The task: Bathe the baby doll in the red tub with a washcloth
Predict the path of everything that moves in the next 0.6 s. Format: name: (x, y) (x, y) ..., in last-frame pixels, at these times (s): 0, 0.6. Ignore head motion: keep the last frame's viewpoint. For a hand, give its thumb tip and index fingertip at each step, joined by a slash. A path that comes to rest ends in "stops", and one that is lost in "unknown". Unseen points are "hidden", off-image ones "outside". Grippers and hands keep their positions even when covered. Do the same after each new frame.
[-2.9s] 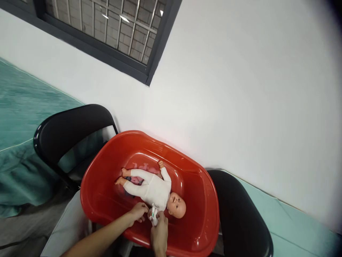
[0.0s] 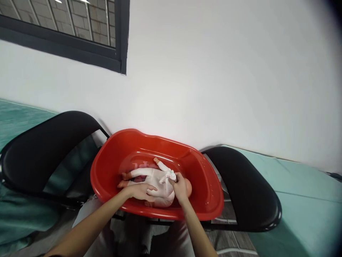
white washcloth: (169, 176) (156, 159)
left hand: (155, 194)/(155, 186) (156, 187)/(157, 180)
right hand: (169, 177)/(171, 177) (156, 160)/(155, 156)

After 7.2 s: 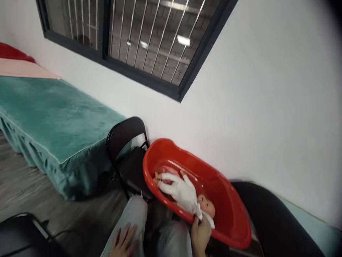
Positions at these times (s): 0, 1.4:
left hand: (125, 252)/(139, 239) (144, 212)/(145, 197)

